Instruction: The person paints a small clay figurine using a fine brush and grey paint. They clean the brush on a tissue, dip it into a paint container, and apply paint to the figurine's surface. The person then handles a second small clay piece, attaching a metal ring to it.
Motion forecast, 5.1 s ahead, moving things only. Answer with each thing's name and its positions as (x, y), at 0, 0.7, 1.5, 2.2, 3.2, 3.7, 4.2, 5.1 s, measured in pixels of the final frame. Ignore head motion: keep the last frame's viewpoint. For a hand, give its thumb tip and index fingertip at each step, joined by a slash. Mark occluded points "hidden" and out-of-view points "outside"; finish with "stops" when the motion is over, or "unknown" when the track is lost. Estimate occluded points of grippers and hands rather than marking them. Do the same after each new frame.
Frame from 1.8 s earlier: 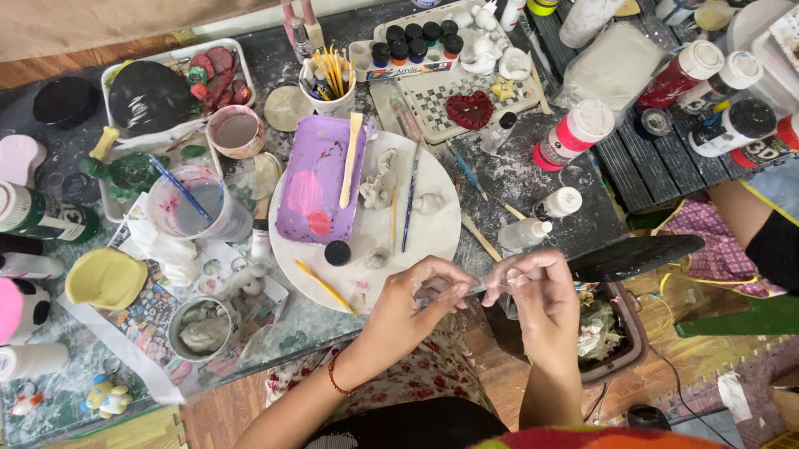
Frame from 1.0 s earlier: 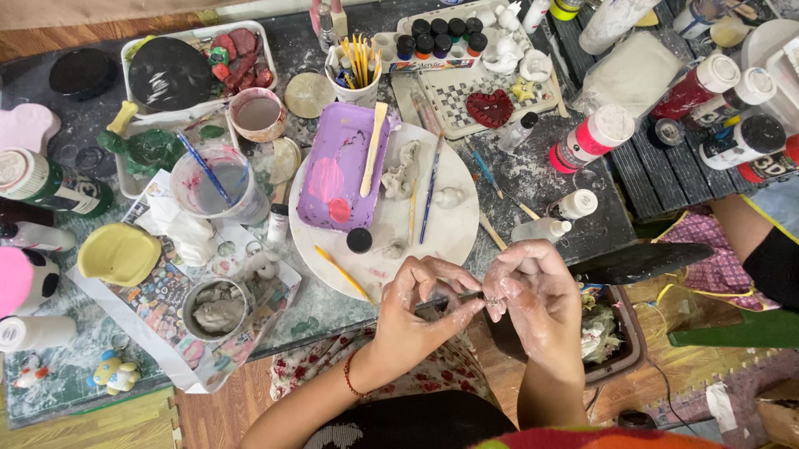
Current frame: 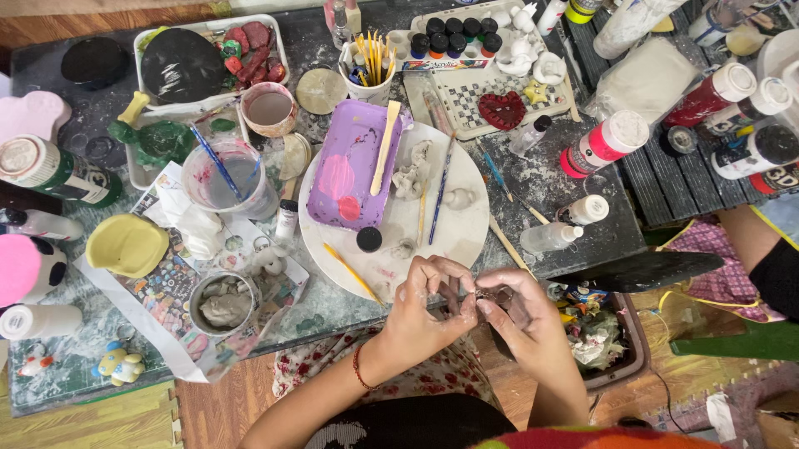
small grey clay figurine: (459, 198) (459, 198) (459, 204) (472, 260) (464, 292) (453, 290) (459, 305) (458, 313)
small metal ring pin: (476, 296) hidden hidden hidden hidden (496, 286) (470, 296) (469, 303)
left hand: (474, 306)/(437, 286) (463, 229)/(456, 182) (458, 220)/(472, 168) (478, 284)/(467, 209) (462, 321)/(441, 235) (453, 319)/(428, 242) (455, 334)/(429, 233) (452, 346)/(430, 240)
right hand: (482, 306)/(484, 283) (485, 269)/(487, 263) (493, 269)/(497, 264) (523, 259)/(526, 249) (493, 283)/(485, 274) (506, 288)/(506, 275) (482, 295)/(477, 288) (480, 303)/(475, 298)

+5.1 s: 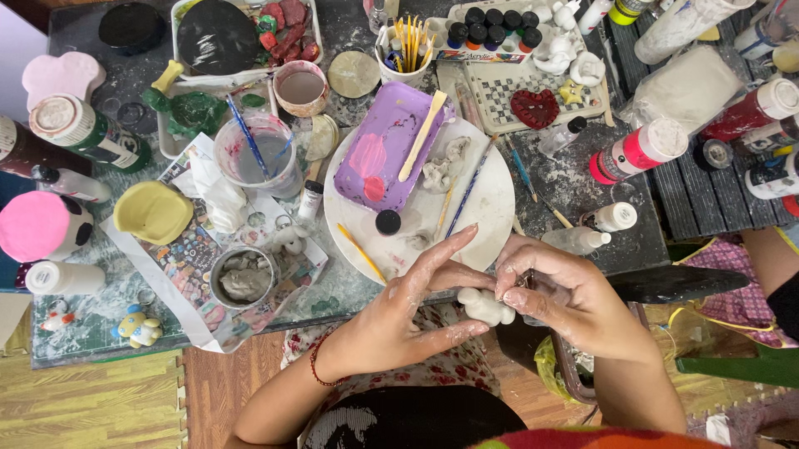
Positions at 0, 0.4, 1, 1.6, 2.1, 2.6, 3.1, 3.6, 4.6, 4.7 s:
small grey clay figurine: (486, 306) (486, 306) (486, 307) (486, 309) (484, 309) (481, 316) (458, 325) (336, 257) (437, 203) (434, 203)
left hand: (480, 337)/(470, 229) (480, 337)/(473, 229) (480, 338)/(474, 229) (480, 341)/(473, 229) (477, 342)/(471, 229) (474, 346)/(487, 260) (451, 350)/(470, 294) (338, 281)/(326, 234) (437, 225)/(438, 181) (434, 222)/(435, 181)
right hand: (510, 297)/(505, 292) (511, 297)/(505, 292) (511, 301)/(507, 288) (508, 303)/(511, 295) (506, 304)/(508, 296) (507, 298)/(501, 284) (491, 276)/(479, 259) (482, 230)/(482, 210) (622, 247)/(644, 241) (622, 258)/(646, 253)

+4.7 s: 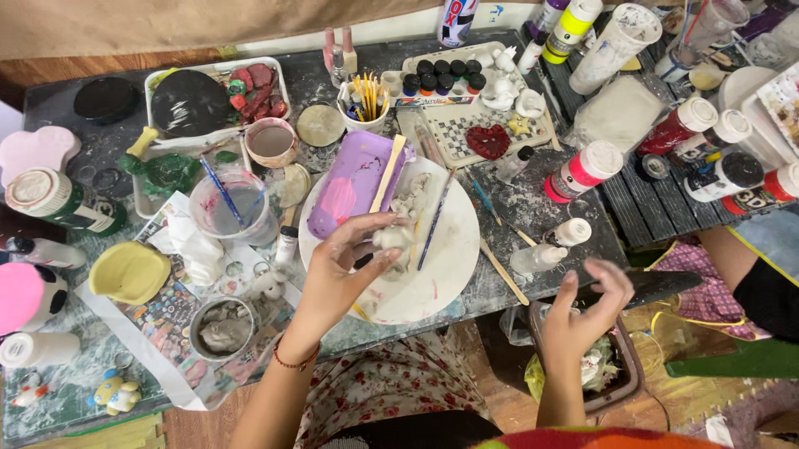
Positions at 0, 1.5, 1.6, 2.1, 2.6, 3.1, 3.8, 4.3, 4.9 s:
small grey clay figurine: (392, 238) (386, 311) (386, 310) (374, 305) (365, 301) (349, 292) (376, 289) (370, 288) (348, 292)
left hand: (394, 256)/(392, 219) (394, 332)/(394, 298) (393, 331)/(391, 297) (378, 324)/(374, 291) (371, 317)/(367, 285) (356, 310)/(349, 279) (379, 308)/(376, 275) (372, 307)/(368, 274) (352, 310)/(346, 279)
right hand: (571, 273)/(590, 266) (405, 288)/(403, 275) (406, 288)/(403, 277) (400, 293)/(401, 277) (408, 282)/(410, 270) (432, 272)/(429, 263) (436, 291)/(435, 279) (439, 284)/(433, 269) (452, 254)/(431, 239)

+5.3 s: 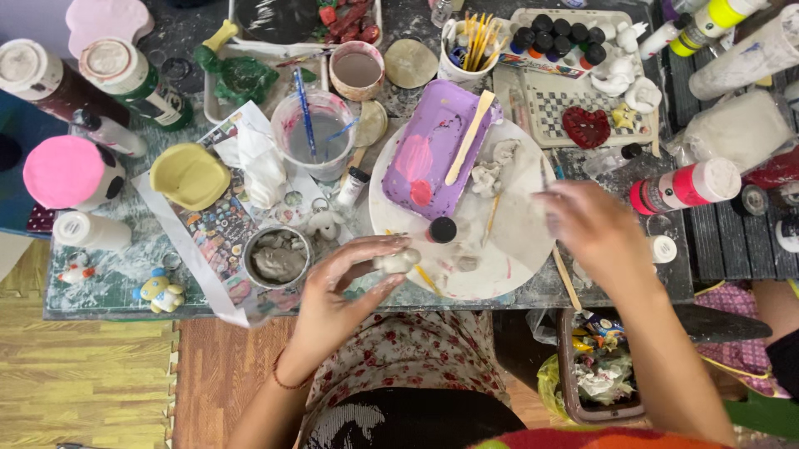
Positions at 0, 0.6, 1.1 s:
small grey clay figurine: (397, 261) (238, 269) (186, 277)
fine blue paintbrush: (548, 200) (494, 219) (269, 263)
left hand: (398, 285)/(396, 248) (248, 289)/(222, 260) (203, 294)/(171, 269)
right hand: (551, 216)/(549, 203) (511, 220)/(508, 216) (304, 256)/(301, 246)

